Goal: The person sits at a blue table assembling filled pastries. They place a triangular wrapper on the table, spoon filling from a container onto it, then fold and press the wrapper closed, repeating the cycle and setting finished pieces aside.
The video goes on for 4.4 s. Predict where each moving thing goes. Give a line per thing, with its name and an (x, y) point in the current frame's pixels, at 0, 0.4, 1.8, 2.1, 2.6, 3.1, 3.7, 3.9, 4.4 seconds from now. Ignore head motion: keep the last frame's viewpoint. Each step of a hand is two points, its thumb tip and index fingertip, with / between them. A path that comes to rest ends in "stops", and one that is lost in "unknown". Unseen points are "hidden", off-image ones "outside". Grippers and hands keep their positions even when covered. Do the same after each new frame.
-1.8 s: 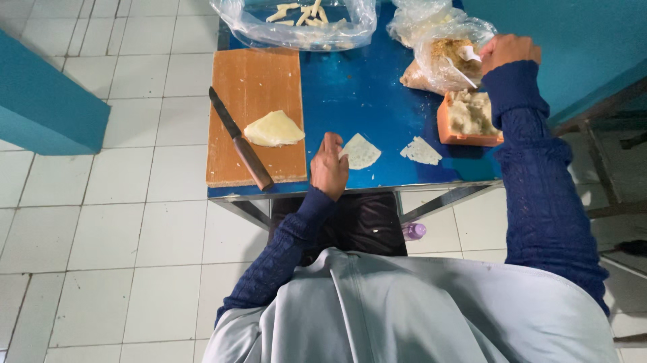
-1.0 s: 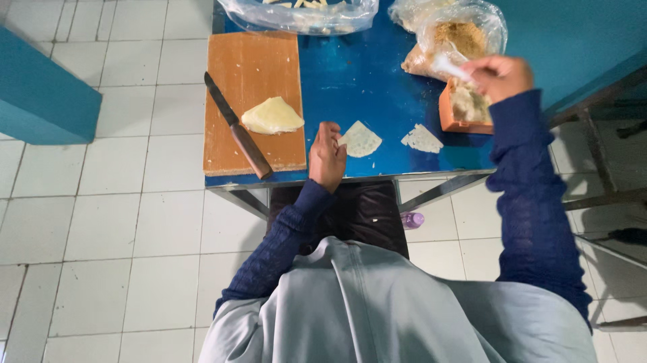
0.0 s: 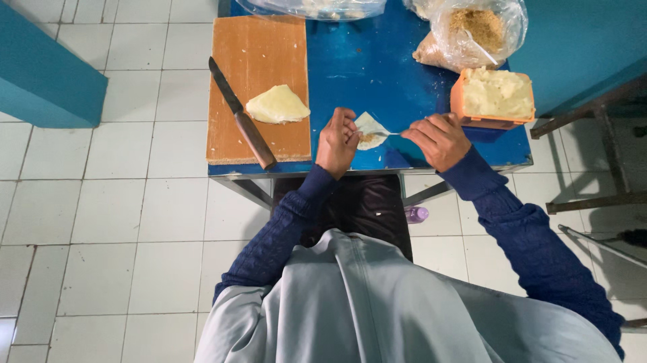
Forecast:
white plastic spoon: (385, 133) (425, 95) (494, 44) stops
left hand: (359, 133)/(353, 115) (361, 138)/(357, 122) (376, 156)/(376, 130) (376, 156)/(376, 130) (375, 157)/(377, 130) (366, 154)/(363, 130) (360, 142)/(363, 135) (363, 153)/(363, 136) (360, 128)/(361, 127)
right hand: (413, 137)/(403, 132) (455, 102)/(448, 101) (388, 130)/(394, 128) (383, 132)/(394, 125) (386, 130)/(389, 124) (382, 140)/(376, 133) (376, 144)/(376, 134) (378, 140)/(373, 134) (375, 131)/(376, 126)

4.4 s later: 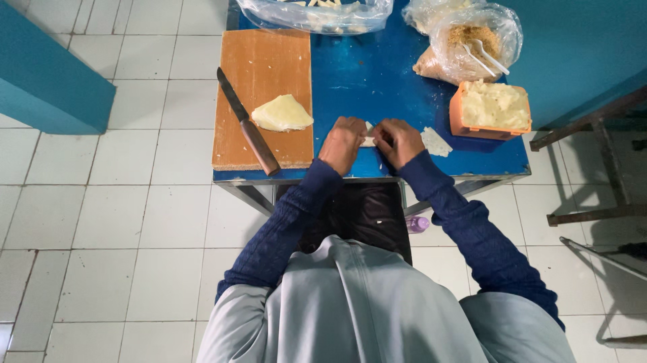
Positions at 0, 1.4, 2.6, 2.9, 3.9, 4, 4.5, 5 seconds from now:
triangular pastry wrapper: (368, 137) (367, 133) (366, 119) (358, 93) hidden hidden hidden hidden
stack of pastry wrappers: (282, 113) (282, 113) (282, 113) (282, 113) (307, 89) (310, 95) (349, 129) (350, 132)
left hand: (361, 137)/(363, 136) (358, 138)/(359, 138) (331, 165)/(342, 136) (296, 161)/(302, 137) (310, 131)/(303, 113) (319, 122)/(313, 107) (346, 134)/(347, 135) (355, 138)/(352, 134)
right hand: (376, 141)/(377, 136) (369, 143)/(373, 138) (379, 128)/(365, 104) (365, 93)/(367, 60) (315, 89)/(318, 86) (327, 105)/(327, 99) (362, 134)/(364, 129) (366, 139)/(367, 135)

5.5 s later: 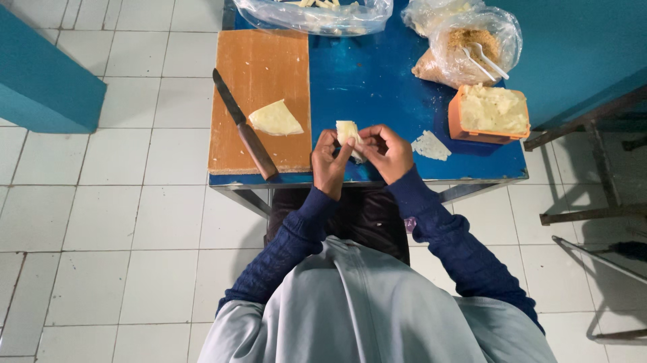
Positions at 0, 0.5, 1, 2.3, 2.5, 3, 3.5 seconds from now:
stack of pastry wrappers: (348, 136) (341, 146) (347, 147) (343, 148) (341, 147) (340, 151) (337, 156)
triangular pastry wrapper: hidden (402, 94) (376, 110) stops
triangular pastry wrapper: hidden hidden hidden hidden (368, 151) (364, 146) (355, 159)
left hand: (351, 140)/(348, 139) (331, 144)/(333, 130) (340, 148)/(344, 138) (330, 149)/(338, 148) (331, 148)/(339, 147) (333, 150)/(338, 149) (347, 155)/(339, 150)
right hand: (364, 144)/(364, 137) (399, 102)/(398, 100) (360, 158)/(364, 139) (374, 134)/(371, 128) (379, 133)/(373, 127) (377, 141)/(377, 138) (365, 151)/(359, 148)

